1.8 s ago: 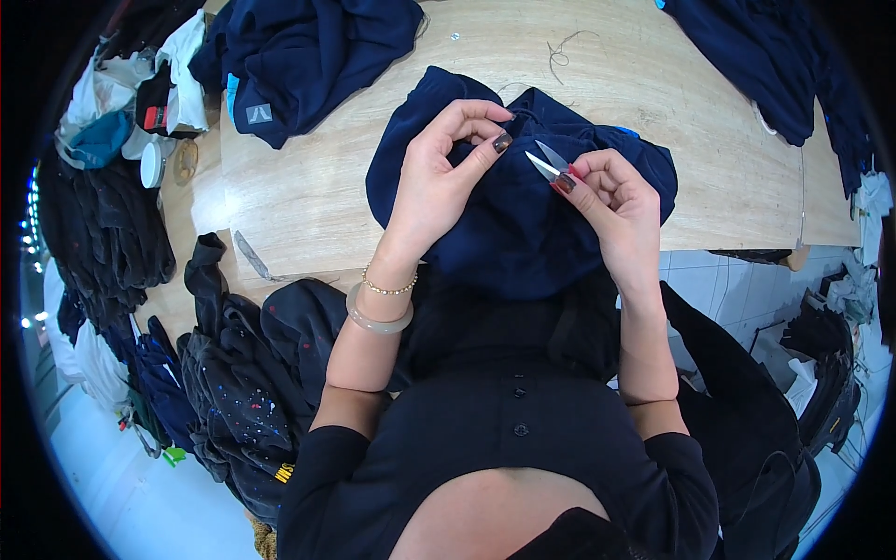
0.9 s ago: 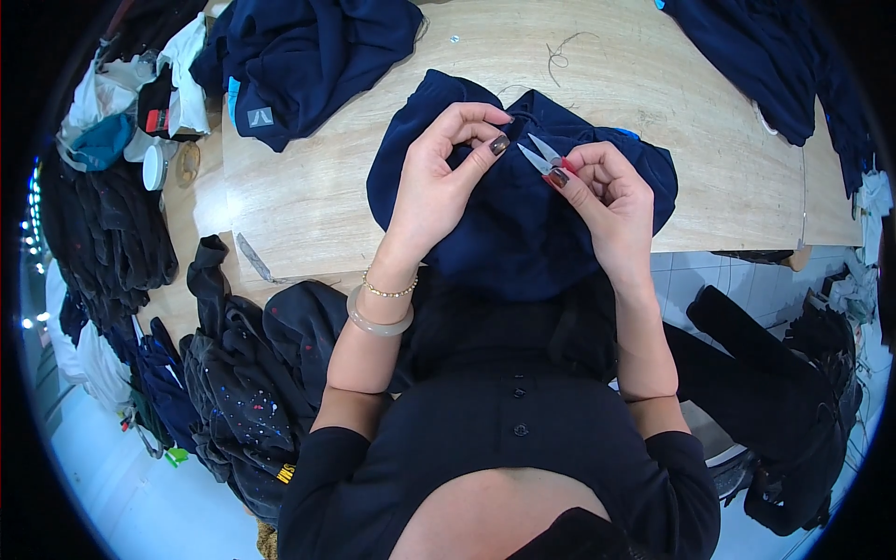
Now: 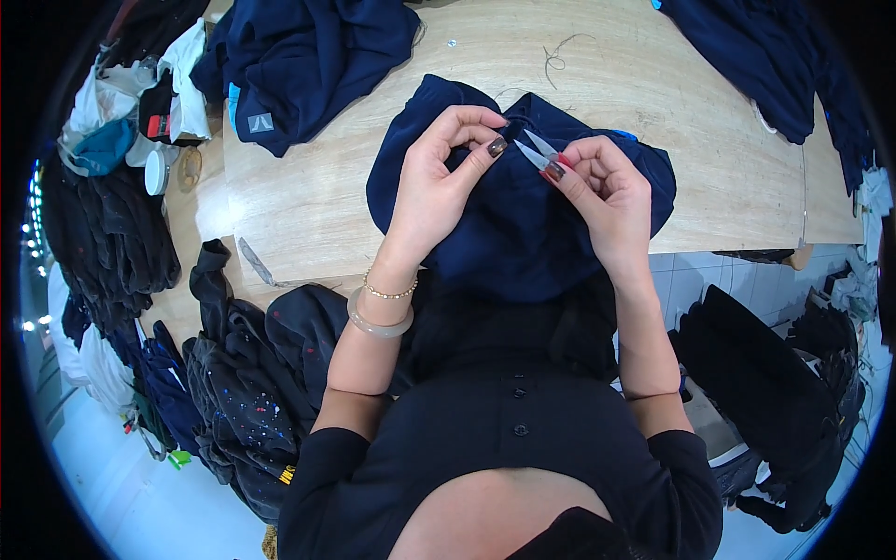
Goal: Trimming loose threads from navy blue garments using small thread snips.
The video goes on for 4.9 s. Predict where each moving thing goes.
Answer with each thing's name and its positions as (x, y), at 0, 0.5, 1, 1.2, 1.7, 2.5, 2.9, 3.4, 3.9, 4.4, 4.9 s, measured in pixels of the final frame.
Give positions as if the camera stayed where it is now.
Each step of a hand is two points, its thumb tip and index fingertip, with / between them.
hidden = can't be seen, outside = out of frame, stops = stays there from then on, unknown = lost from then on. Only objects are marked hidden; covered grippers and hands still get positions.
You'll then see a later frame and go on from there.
navy blue garment: (521, 199) (521, 201) (513, 198) (512, 198) (515, 197) (516, 196) (515, 197) (518, 197) (511, 165) (504, 179) (504, 179)
red-handled thread snips: (552, 164) (535, 143) (623, 108) (597, 121) (564, 140) (534, 130) (533, 131) (580, 118) (682, 120) (633, 239) (579, 292)
left hand: (498, 146)/(498, 124) (510, 167)/(507, 152) (479, 142)/(479, 139) (486, 146)/(492, 148) (480, 130)/(488, 132) (476, 119)/(484, 121) (454, 114)/(465, 112) (469, 174)/(463, 156) (365, 144)/(366, 133) (447, 286)/(452, 269) (478, 305)/(477, 302)
right hand: (551, 167)/(557, 163) (545, 150)/(549, 136) (628, 113)/(619, 105) (593, 126)/(591, 112) (563, 153)/(565, 130) (538, 143)/(537, 122) (543, 136)/(540, 118) (556, 155)/(546, 132) (681, 134)/(667, 107) (620, 253)/(603, 232) (565, 305)/(565, 300)

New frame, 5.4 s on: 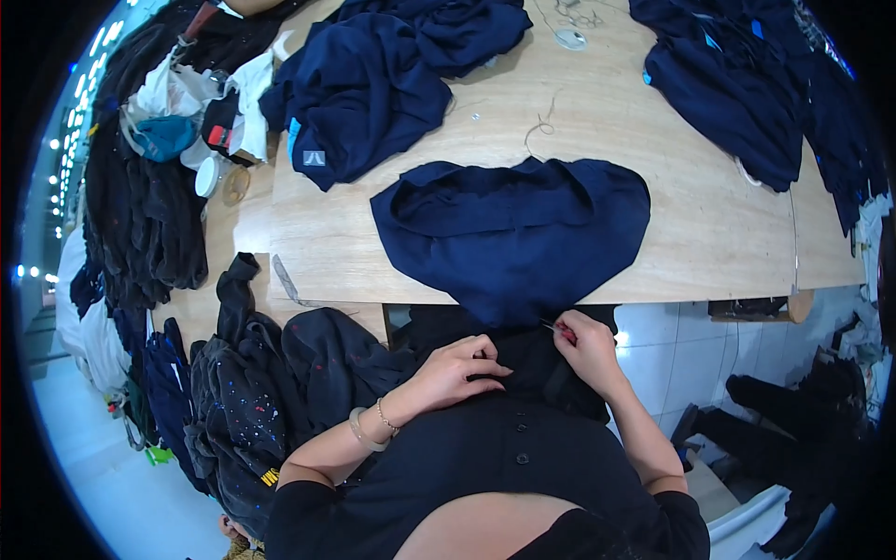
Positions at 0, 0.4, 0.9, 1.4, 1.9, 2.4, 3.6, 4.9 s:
red-handled thread snips: (566, 332) (556, 366) (544, 344) (573, 170) (579, 183) (579, 183) (577, 181) (534, 198)
left hand: (497, 386)/(508, 369) (488, 363)/(490, 350) (482, 331)/(480, 326) (513, 221)/(514, 204) (473, 192)/(474, 183) (429, 187)/(442, 190) (501, 207)/(496, 202) (493, 186)/(493, 190)
right hand: (559, 336)/(561, 327) (540, 376)/(542, 365) (545, 347)/(544, 337) (562, 176)/(549, 181) (567, 181)/(556, 188) (564, 181)/(553, 187) (562, 178)/(550, 185) (533, 202)/(539, 190)

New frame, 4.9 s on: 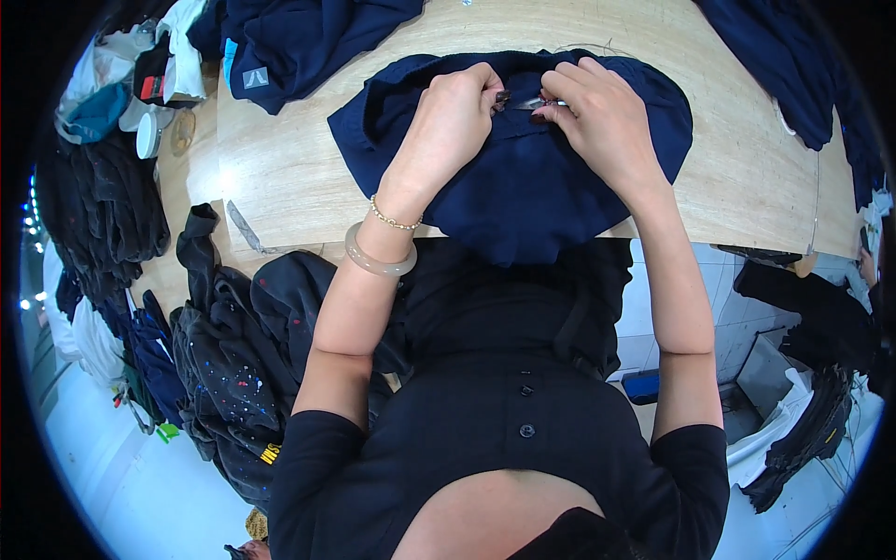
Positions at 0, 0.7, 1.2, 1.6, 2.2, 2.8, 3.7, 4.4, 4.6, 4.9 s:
navy blue garment: (512, 151) (527, 157) (544, 139) stops
red-handled thread snips: (546, 104) (517, 96) (639, 126) (670, 134) (672, 142) stops
left hand: (489, 87)/(489, 92) (461, 88)/(466, 92) (436, 86)/(443, 92) (440, 87)/(445, 92) (443, 88)/(446, 95) (443, 88)/(446, 96) (424, 80)/(426, 89) stops
right hand: (545, 109)/(553, 94) (518, 99)/(527, 87) (622, 128)/(645, 122) (665, 142)/(687, 130) (726, 260)/(749, 255) (727, 249)/(746, 240) (730, 233)/(725, 231) (730, 235)/(723, 230) (729, 231)/(721, 228) (734, 231)/(728, 235)

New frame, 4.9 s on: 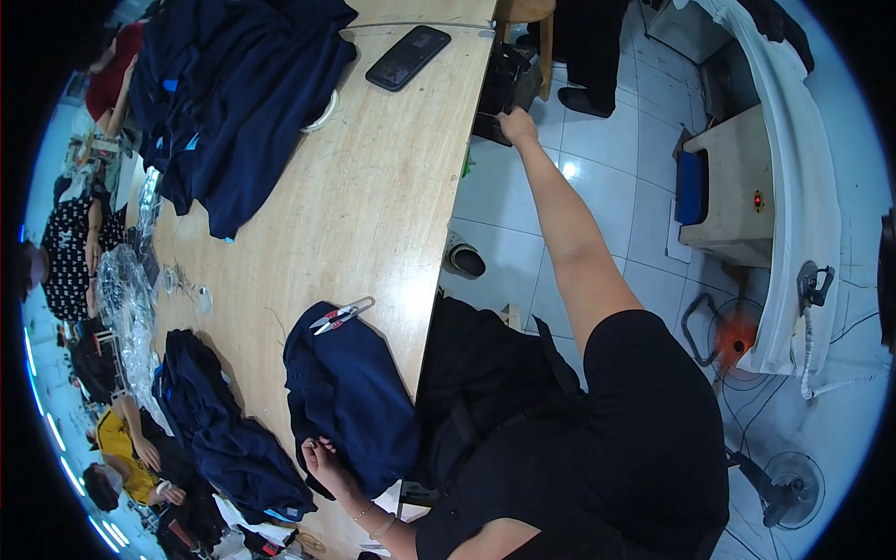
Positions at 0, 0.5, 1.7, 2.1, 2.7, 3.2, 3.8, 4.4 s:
right hand: (501, 112)/(510, 115) (498, 59)/(504, 51) (510, 108)/(533, 85) (493, 117)/(524, 82) (502, 115)/(529, 90) (507, 120)/(507, 129) (510, 120)/(506, 121) (501, 122)/(504, 117)

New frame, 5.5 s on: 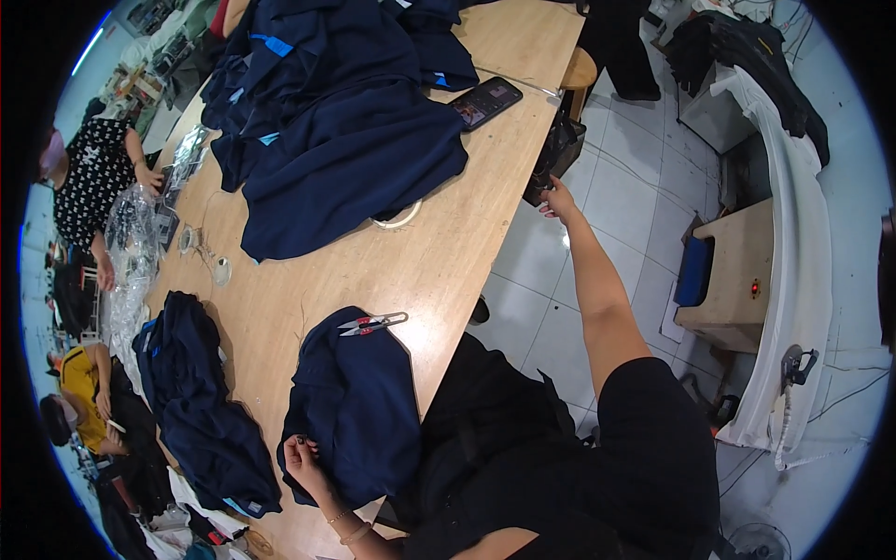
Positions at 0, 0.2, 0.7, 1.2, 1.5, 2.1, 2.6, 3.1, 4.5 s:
navy blue garment: (354, 409) (354, 409) (354, 409) (354, 409) (362, 420) (360, 428) (359, 428) (356, 431) (353, 432)
red-handled thread snips: (372, 323) (372, 323) (372, 323) (387, 297) (363, 322) (297, 404) (299, 402) (294, 412) (307, 430)
left hand: (298, 437)/(304, 437) (297, 439)/(304, 439) (262, 464)/(266, 459) (300, 517)/(285, 508) (337, 435)/(324, 434) (343, 471)/(337, 476) (325, 453)/(321, 455) (326, 443)/(320, 441) (306, 442)/(308, 441)
right hand: (539, 195)/(549, 174) (541, 200)/(549, 182) (481, 210)/(479, 200) (401, 293)/(405, 285) (385, 311)/(372, 310) (299, 397)/(309, 403) (303, 397)/(312, 402) (298, 401)/(301, 407) (319, 423)/(310, 415)

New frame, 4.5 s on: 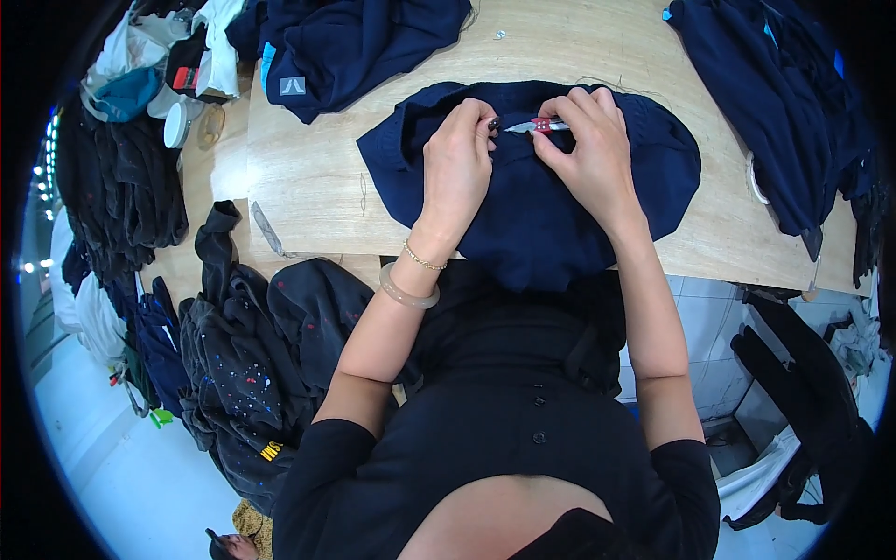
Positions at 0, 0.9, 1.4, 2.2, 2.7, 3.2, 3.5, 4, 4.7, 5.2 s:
navy blue garment: (529, 179) (547, 176) (559, 172) (540, 179) (534, 181) (562, 185) (573, 179) stops
red-handled thread snips: (542, 125) (555, 103) (549, 98) (581, 93) (569, 124) (538, 111) (546, 106) (733, 178) (778, 246) (799, 228)
left hand: (487, 120)/(488, 122) (451, 160)/(453, 150) (495, 151)/(492, 150) (516, 158)/(515, 145) (498, 191)/(494, 179) (505, 154)/(503, 150) (499, 151)/(493, 152) (479, 144)/(480, 138) (458, 129)/(466, 132) (459, 133)/(468, 134)
right hand: (540, 135)/(550, 120) (556, 106)/(555, 98) (550, 103)/(552, 95) (595, 98)/(578, 87) (562, 136)/(573, 116) (540, 121)/(551, 110) (550, 116)/(559, 106) (725, 171)/(728, 169) (768, 231)/(775, 229) (788, 223)/(798, 241)

